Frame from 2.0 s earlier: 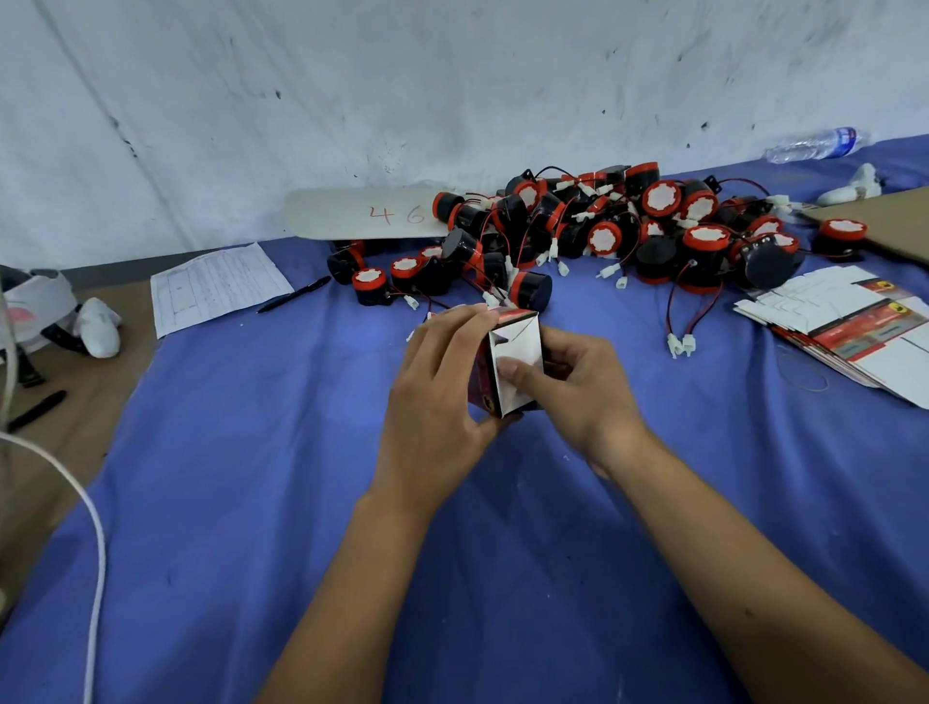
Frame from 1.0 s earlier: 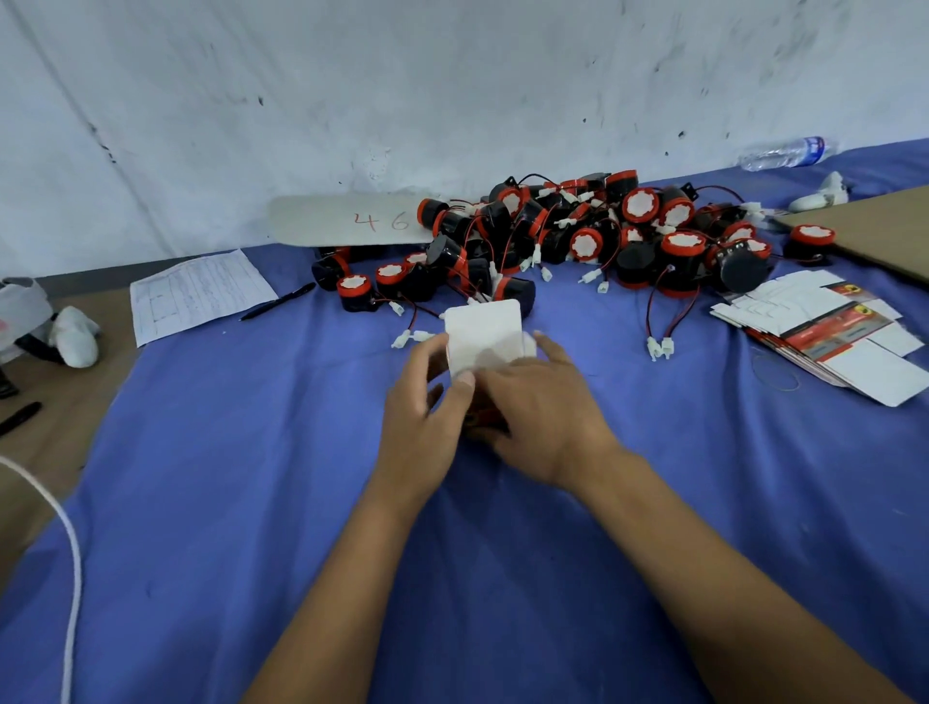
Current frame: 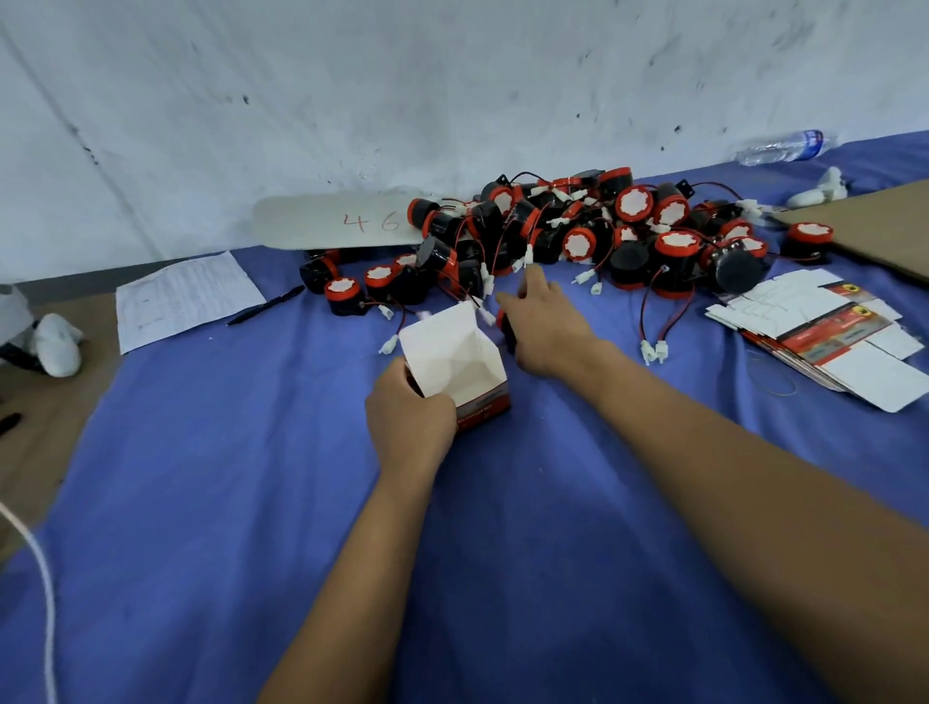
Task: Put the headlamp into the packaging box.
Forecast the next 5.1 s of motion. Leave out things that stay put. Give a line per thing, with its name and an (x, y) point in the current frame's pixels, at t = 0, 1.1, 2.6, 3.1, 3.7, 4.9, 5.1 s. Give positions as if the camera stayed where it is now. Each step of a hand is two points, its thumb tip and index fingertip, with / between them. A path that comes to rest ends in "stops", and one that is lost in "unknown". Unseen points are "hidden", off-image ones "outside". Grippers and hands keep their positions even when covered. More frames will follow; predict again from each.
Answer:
red and white packaging box: (460, 373) (413, 383) (447, 388) (437, 379) (438, 384) (465, 376) (463, 373)
red and black headlamp: (508, 325) (507, 374) (445, 390) (429, 389) hidden hidden (463, 381)
left hand: (428, 405)/(435, 376) (393, 388)/(381, 375) (438, 372)/(435, 372) (439, 384)/(435, 379) (469, 410)/(440, 384) (455, 413)/(462, 388) (452, 416)/(462, 399)
right hand: (522, 335)/(513, 310) (485, 424)/(518, 363) (503, 358)/(539, 326) (477, 380)/(466, 387) (443, 377)/(436, 363) (472, 357)/(452, 357) (492, 316)/(475, 317)

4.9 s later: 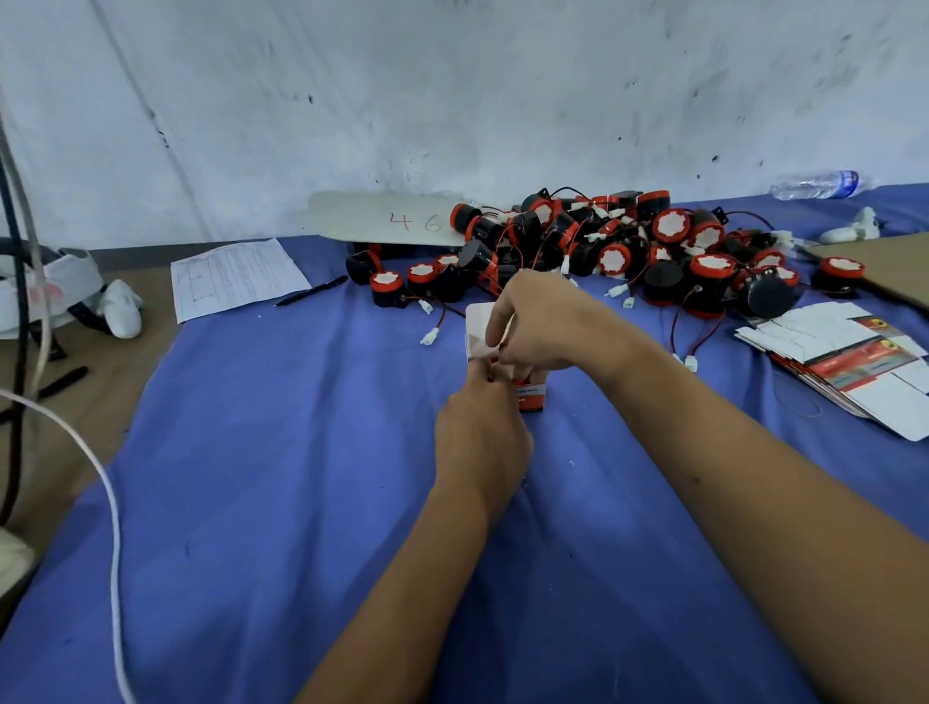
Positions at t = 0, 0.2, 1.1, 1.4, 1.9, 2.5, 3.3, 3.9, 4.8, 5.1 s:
red and white packaging box: (505, 369) (504, 366) (491, 354) (490, 360) (497, 366) (499, 371) (506, 371) (510, 373) (519, 360) (518, 359)
left hand: (494, 401)/(500, 380) (490, 404)/(500, 390) (495, 409)/(508, 401) (491, 408)/(500, 395) (489, 398)/(502, 410) (442, 393)/(460, 369) (492, 400)/(499, 354) (480, 393)/(501, 382) (452, 397)/(475, 370) (500, 395)/(492, 339)
right hand: (517, 351)/(497, 349) (538, 314)/(524, 313) (504, 361)/(490, 362) (497, 340)/(495, 334) (480, 346)/(480, 348) (487, 363)/(472, 356) (503, 339)/(505, 338) (492, 354)/(487, 349) (498, 379)/(495, 382) (503, 378)/(488, 386)

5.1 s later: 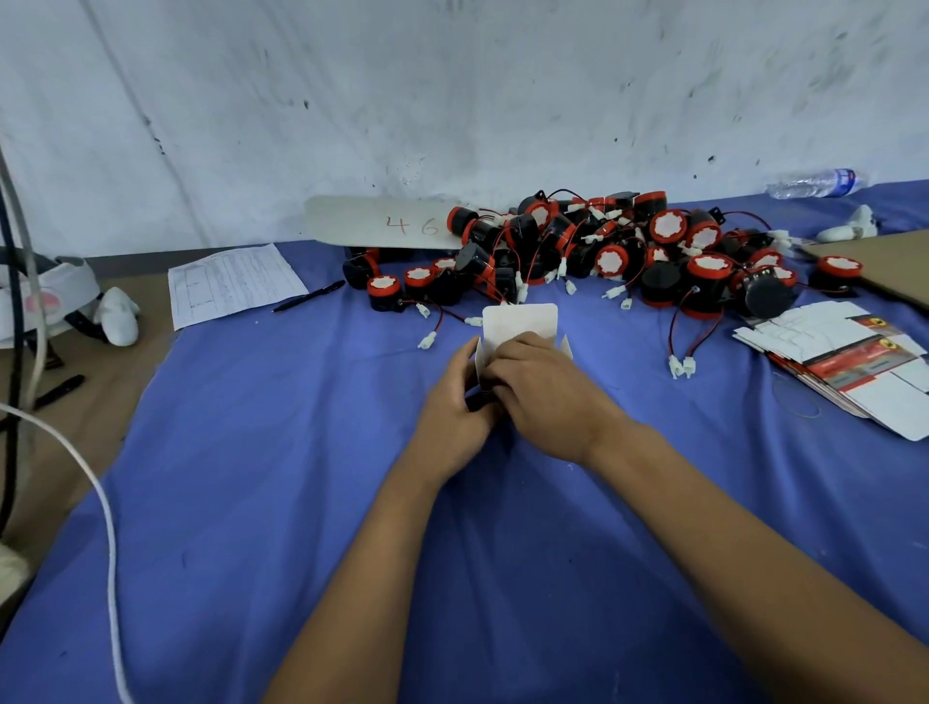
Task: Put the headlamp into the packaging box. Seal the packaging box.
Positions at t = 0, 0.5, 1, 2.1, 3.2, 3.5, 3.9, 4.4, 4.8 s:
red and white packaging box: (515, 363) (517, 369) (516, 375) (524, 370) (530, 377) (528, 377) (523, 380) (529, 378) (525, 371)
left hand: (498, 399)/(489, 342) (500, 406)/(491, 354) (504, 407)/(490, 352) (505, 407)/(520, 374) (513, 382)/(491, 330) (502, 374)/(501, 351) (485, 388)/(486, 359) (500, 383)/(497, 366) (508, 373)/(504, 382)
right hand: (501, 382)/(486, 390) (513, 368)/(512, 387) (513, 369)/(512, 371) (558, 406)/(536, 359) (562, 350)/(557, 360) (559, 352)/(551, 348) (536, 378)/(542, 358) (519, 385)/(525, 372) (529, 375)/(543, 350)

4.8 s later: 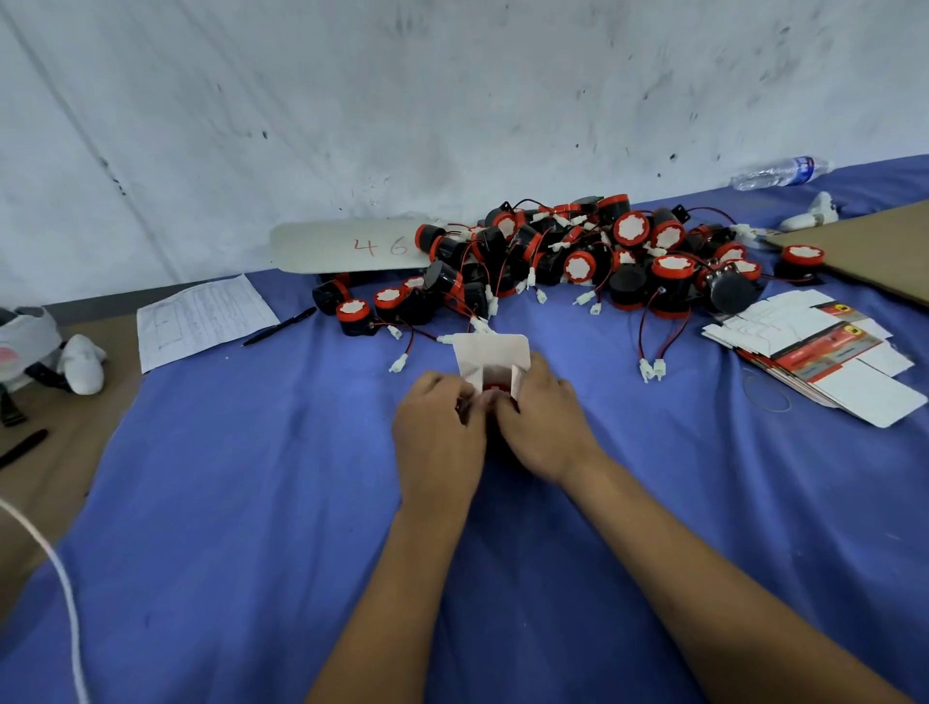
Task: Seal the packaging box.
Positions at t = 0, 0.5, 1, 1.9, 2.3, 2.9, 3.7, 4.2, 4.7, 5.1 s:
red and white packaging box: (493, 389) (497, 398) (505, 416) (492, 424) (494, 422) (493, 424) (492, 424) stops
left hand: (476, 393)/(472, 403) (490, 405)/(485, 415) (493, 425)/(485, 420) (480, 446)/(476, 405) (485, 447)/(474, 399) (478, 450)/(466, 397) (484, 435)/(469, 402) (466, 420)/(468, 387) (473, 424)/(464, 418) (471, 424)/(470, 419)
right hand: (498, 392)/(512, 365) (521, 376)/(495, 383) (519, 399)/(491, 383) (489, 433)/(486, 401) (482, 442)/(483, 404) (485, 416)/(484, 398) (486, 425)/(478, 408) (506, 412)/(494, 407) (492, 420)/(495, 413) (501, 414)/(491, 412)

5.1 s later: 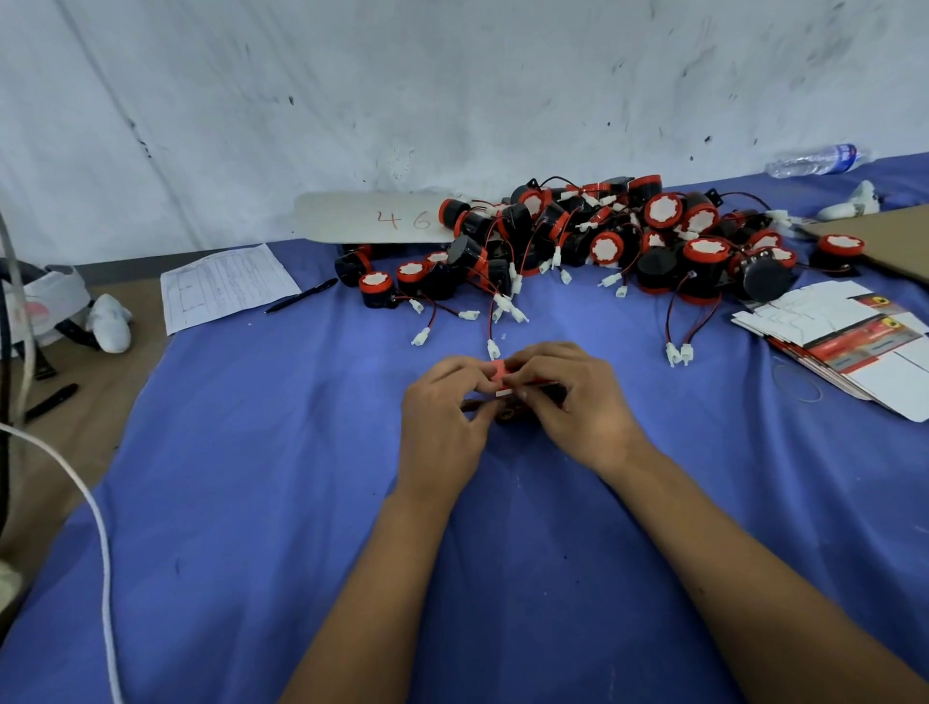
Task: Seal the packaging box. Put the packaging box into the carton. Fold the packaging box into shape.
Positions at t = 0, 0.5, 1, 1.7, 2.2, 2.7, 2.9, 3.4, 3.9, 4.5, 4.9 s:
red and white packaging box: (515, 390) (515, 386) (516, 387) outside hidden hidden hidden hidden hidden hidden hidden
red and white packaging box: (858, 344) (858, 344) (858, 344) (858, 344) (858, 344) (858, 344) (836, 332) (720, 331) (503, 356) (495, 378) (500, 358)
left hand: (495, 397)/(494, 391) (504, 405)/(496, 394) (496, 406)/(501, 397) outside outside (797, 388)/(815, 402) (780, 375)/(802, 381) (703, 328)/(710, 311) (505, 361)/(490, 332) (485, 330)/(510, 333) (522, 362)/(487, 316)
right hand: (525, 389)/(515, 385) (527, 400)/(509, 383) (532, 401)/(532, 392) outside outside (781, 369)/(873, 313) (793, 359)/(847, 338) (696, 367)/(759, 258) (483, 398)/(533, 283) (519, 365)/(496, 352) (529, 340)/(518, 322)

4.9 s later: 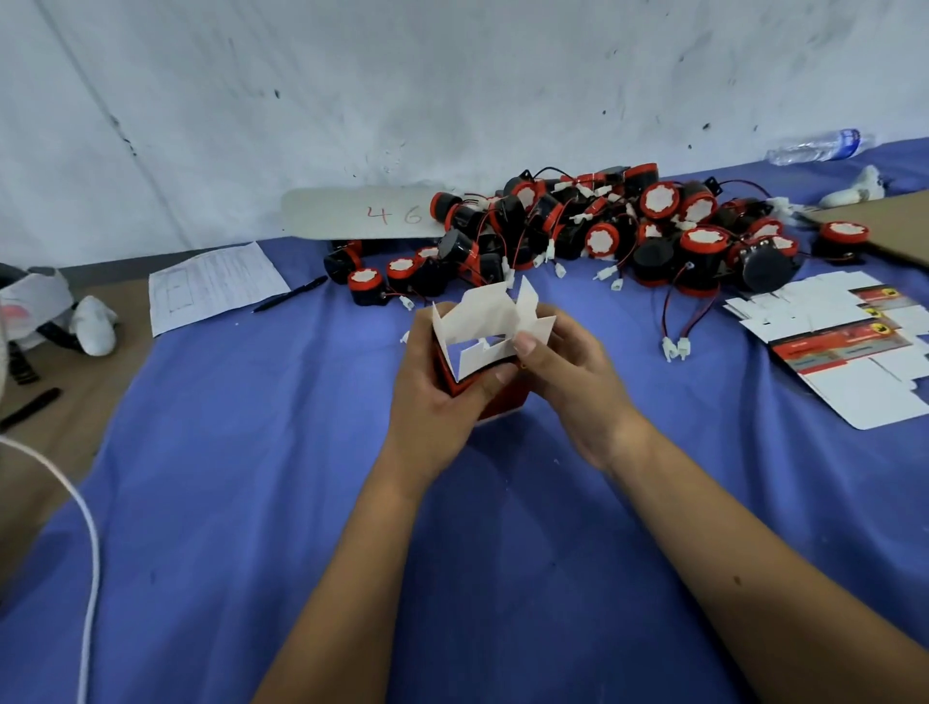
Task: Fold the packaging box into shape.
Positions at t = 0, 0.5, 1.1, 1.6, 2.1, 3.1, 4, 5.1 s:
red and white packaging box: (486, 356) (510, 354) (485, 351) (506, 364) (479, 361) (488, 366) (512, 344) (504, 363)
left hand: (510, 360)/(471, 312) (518, 370)/(495, 319) (462, 342)/(469, 322) (491, 358)/(489, 330) (446, 334)/(460, 331) (462, 343)/(480, 322) (516, 388)/(469, 299) (477, 379)/(479, 335)
right hand: (515, 336)/(506, 318) (524, 333)/(506, 320) (517, 358)/(497, 313) (524, 361)/(513, 328) (506, 335)/(481, 318) (513, 339)/(481, 325) (506, 354)/(516, 306) (488, 424)/(482, 386)

